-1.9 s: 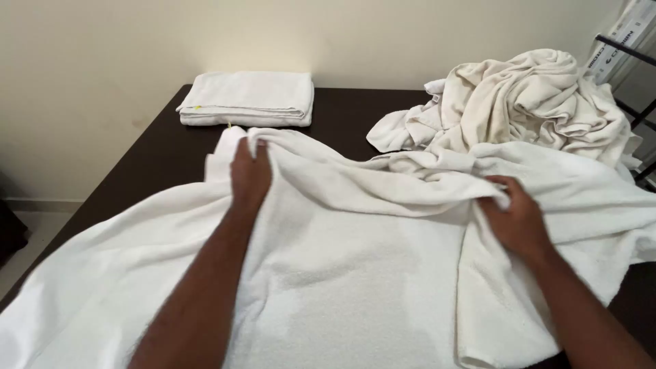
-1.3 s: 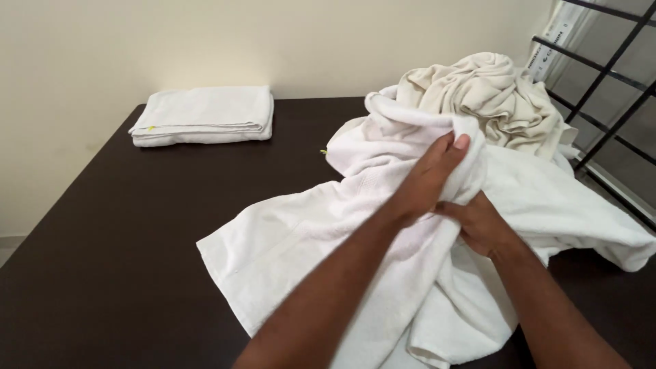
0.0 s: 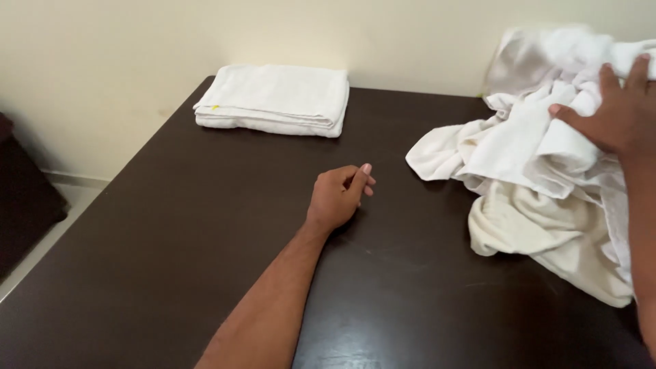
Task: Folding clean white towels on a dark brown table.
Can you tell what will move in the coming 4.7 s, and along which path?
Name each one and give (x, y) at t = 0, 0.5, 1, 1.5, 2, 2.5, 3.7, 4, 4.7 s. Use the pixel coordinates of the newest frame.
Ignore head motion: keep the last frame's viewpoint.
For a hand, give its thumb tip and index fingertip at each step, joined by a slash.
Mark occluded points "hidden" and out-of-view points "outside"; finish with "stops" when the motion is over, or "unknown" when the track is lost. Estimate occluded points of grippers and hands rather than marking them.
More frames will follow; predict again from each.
crumpled white towel: (574, 113) (613, 130) (618, 139) stops
white towel with yellow tag: (274, 99) (274, 99) (274, 99) (273, 96) (277, 125) (272, 303) outside outside outside
left hand: (368, 168)/(369, 184) (334, 134)/(330, 135) (316, 135)/(291, 97) (297, 116)/(288, 105) (333, 153)/(320, 149) (391, 225)/(389, 220) (360, 193)/(368, 189) (339, 188)/(351, 181) (202, 198)/(226, 182)
right hand: (552, 114)/(613, 69) (524, 134)/(564, 111) (494, 160)/(526, 135) (490, 160)/(523, 138) (481, 180)/(497, 156) (397, 256)/(400, 231) (366, 277)/(413, 212) (374, 276)/(392, 212) (472, 278)/(473, 228)

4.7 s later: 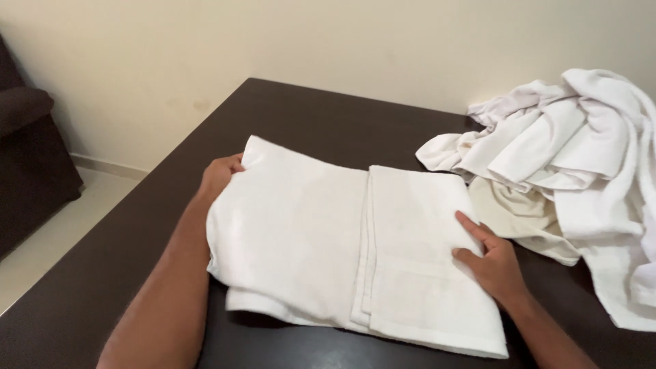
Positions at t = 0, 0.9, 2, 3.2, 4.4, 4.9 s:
white towel with yellow tag: (354, 249) (337, 256) (379, 259) stops
left hand: (242, 170)/(260, 161) (244, 208)/(247, 193) (364, 224)/(348, 192) (388, 253)/(371, 210) (332, 179)/(305, 159) (269, 172)/(245, 157)
right hand: (453, 254)/(456, 215) (363, 275)/(382, 228) (532, 247)/(527, 206) (447, 264)/(452, 234) (422, 212)/(440, 191) (499, 221)/(527, 207)

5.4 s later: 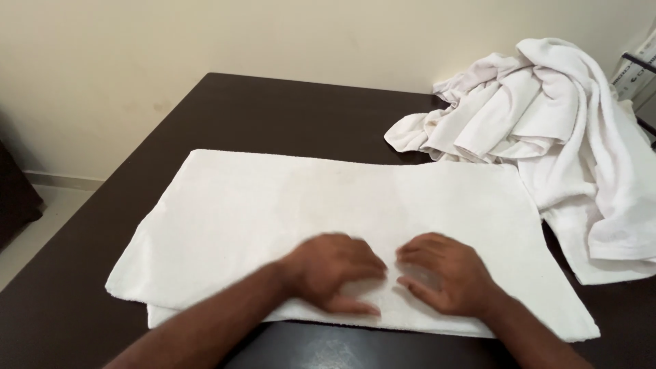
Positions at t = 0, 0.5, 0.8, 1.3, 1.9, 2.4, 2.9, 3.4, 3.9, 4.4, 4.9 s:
white towel with yellow tag: (352, 241) (353, 243) (344, 247) (344, 249) (349, 254) (346, 254) (350, 251) (359, 236) (358, 211) (349, 205) (345, 230)
left hand: (372, 316)/(379, 280) (370, 292)/(381, 285) (367, 247)/(366, 240) (277, 213)/(291, 205) (239, 264)/(244, 239) (233, 200)/(242, 193) (233, 223)/(223, 206) (216, 166)/(224, 164) (277, 132)/(264, 97) (278, 132)/(265, 121) (281, 164)/(264, 152)
right hand: (401, 283)/(403, 263) (406, 313)/(409, 295) (449, 277)/(441, 253) (554, 239)/(566, 214) (480, 254)/(470, 212) (466, 236)/(475, 214) (482, 223)/(477, 202) (501, 146)/(494, 131) (432, 137)/(472, 83) (407, 148)/(416, 136) (377, 204)/(380, 192)

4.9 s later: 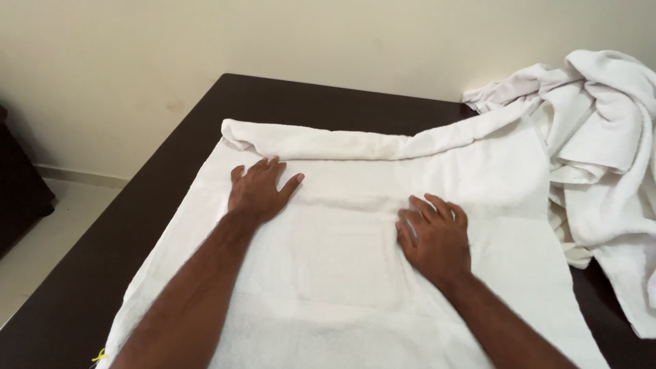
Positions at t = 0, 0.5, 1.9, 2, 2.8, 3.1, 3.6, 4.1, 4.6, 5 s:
white towel with yellow tag: (364, 251) (367, 252) (353, 250) (352, 251) (342, 233) (355, 227) (354, 225) (356, 223) (350, 228) (350, 228)
left hand: (300, 180)/(281, 165) (277, 188)/(248, 168) (287, 140)/(273, 108) (289, 143)/(281, 127) (313, 120)/(262, 105) (328, 122)/(303, 99) (317, 119)/(301, 110) (295, 121)/(259, 108) (275, 103)/(241, 99) (316, 117)/(301, 102)
right hand: (402, 228)/(405, 215) (427, 219)/(450, 198) (447, 213)/(484, 188) (447, 213)/(484, 188) (446, 210)/(482, 185) (443, 206)/(444, 184) (417, 149)/(436, 131) (486, 126)/(496, 103) (422, 165)/(448, 143) (422, 162)/(448, 138)

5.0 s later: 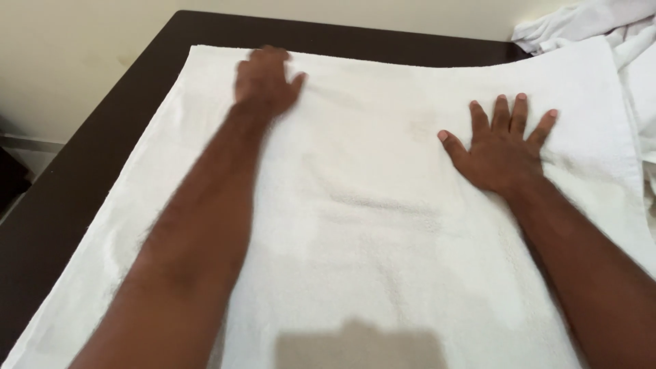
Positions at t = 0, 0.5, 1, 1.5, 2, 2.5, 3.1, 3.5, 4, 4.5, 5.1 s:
white towel with yellow tag: (359, 205) (359, 205) (359, 205) (359, 205) (359, 205) (343, 219) (341, 226) (341, 224) (344, 223) (343, 225) (345, 229)
left hand: (304, 79)/(285, 58) (461, 219)/(427, 145) (458, 208)/(424, 138) (416, 227)/(407, 213) outside outside outside outside outside outside (259, 340)/(292, 314)
right hand: (443, 138)/(477, 104) (438, 139)/(472, 105) (448, 278)/(455, 219) (451, 260)/(461, 211) (449, 277)/(444, 243) outside outside outside outside outside (549, 341)/(534, 327)

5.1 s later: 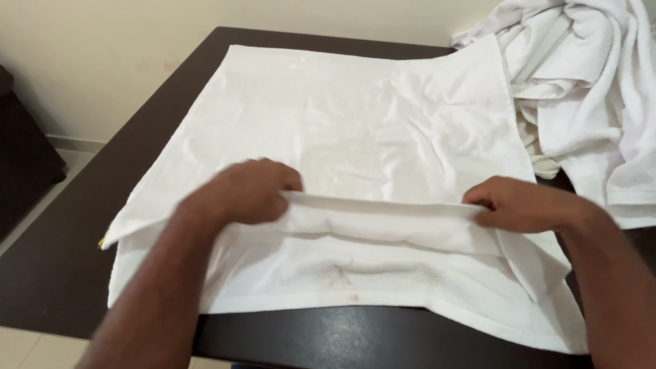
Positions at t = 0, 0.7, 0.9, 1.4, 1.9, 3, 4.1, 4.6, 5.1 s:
white towel with yellow tag: (338, 190) (340, 186) (342, 185) (343, 186) (344, 184) (346, 187) (357, 166) (345, 120) (345, 147)
left hand: (276, 208)/(297, 201) (175, 154)/(164, 154) (181, 142)/(151, 153) (192, 149)/(170, 141) (315, 190)/(318, 171) (259, 184)/(251, 144) (256, 76)/(261, 87) (279, 9)/outside (302, 85)/(276, 54)
right hand: (472, 225)/(465, 222) (552, 140)/(565, 153) (499, 167)/(498, 164) (465, 232)/(468, 200) (472, 159)/(479, 152) (452, 214)/(464, 156) (483, 70)/(463, 97) (427, 23)/outside (400, 120)/(414, 90)

